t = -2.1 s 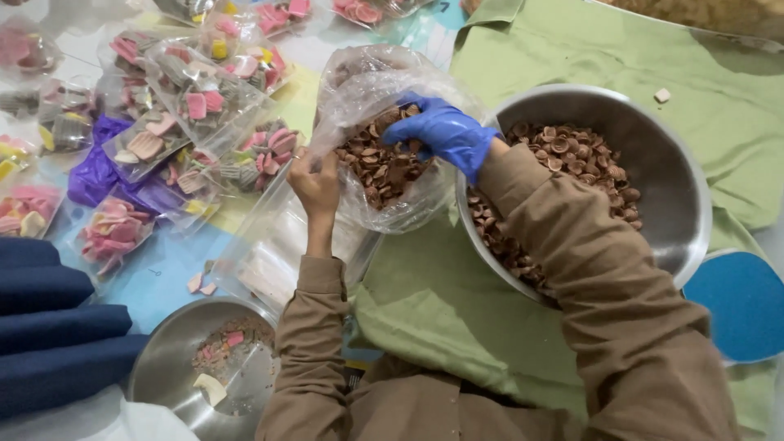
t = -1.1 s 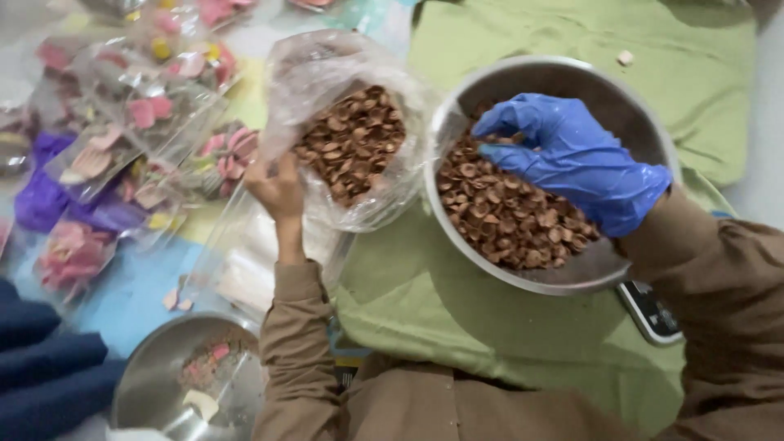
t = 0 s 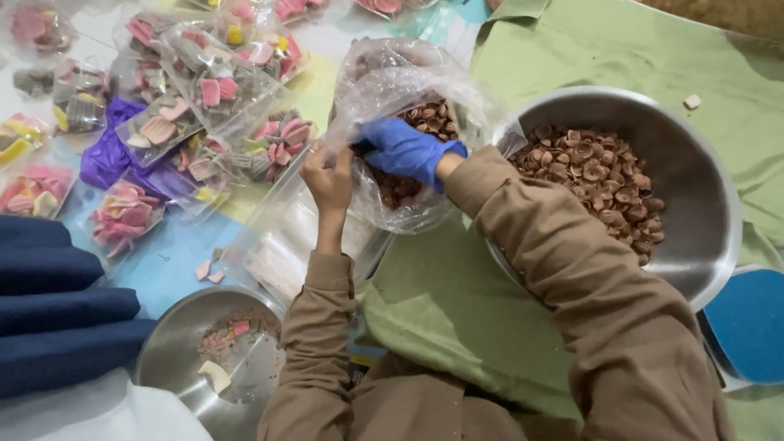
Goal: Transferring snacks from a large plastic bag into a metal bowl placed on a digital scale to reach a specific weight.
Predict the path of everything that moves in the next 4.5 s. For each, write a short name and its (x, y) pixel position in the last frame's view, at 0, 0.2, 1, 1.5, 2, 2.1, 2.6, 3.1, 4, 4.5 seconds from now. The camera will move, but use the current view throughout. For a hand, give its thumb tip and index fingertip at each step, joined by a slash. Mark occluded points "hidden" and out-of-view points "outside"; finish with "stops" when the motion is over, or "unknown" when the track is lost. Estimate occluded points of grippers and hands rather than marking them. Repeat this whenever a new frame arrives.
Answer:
handful of brown shell-shaped snacks: hidden hidden hidden hidden hidden hidden (423, 124) (609, 174) hidden hidden
left hand: (347, 148)/(343, 155) (351, 150)/(345, 157) (349, 154)/(347, 159) (353, 153)/(351, 158) (351, 157)/(349, 161) (350, 157)/(348, 162) (353, 156)/(351, 160) (350, 148)/(358, 150) (348, 153)/(347, 157) (351, 154)/(352, 159)
right hand: (355, 155)/(350, 146) (390, 155)/(385, 151) (384, 190)/(394, 131) (396, 182)/(392, 138) (402, 156)/(396, 143) (403, 147)/(404, 140) (419, 143)/(406, 143) (595, 197)/(588, 141) (381, 181)/(369, 149) (385, 181)/(388, 121)

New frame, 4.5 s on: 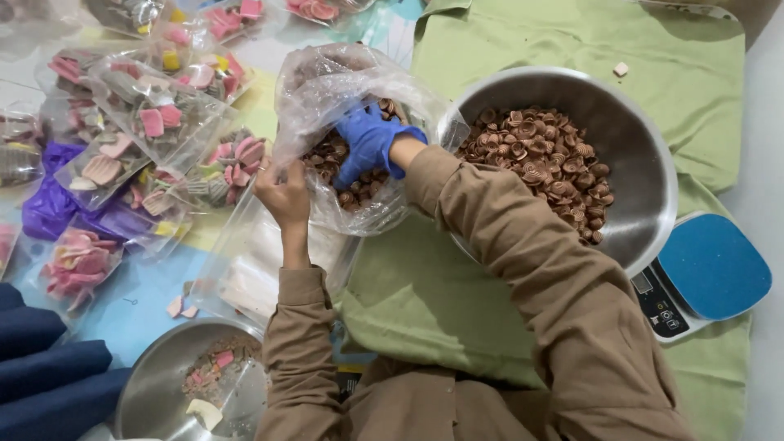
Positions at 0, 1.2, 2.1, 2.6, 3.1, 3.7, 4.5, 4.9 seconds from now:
right hand: (338, 185)/(332, 125) (342, 148)/(335, 145) (517, 164)/(517, 149) (424, 167)/(415, 151) (329, 160)/(350, 118) (342, 188)/(340, 125) (346, 191)/(343, 136) (349, 176)/(337, 139)

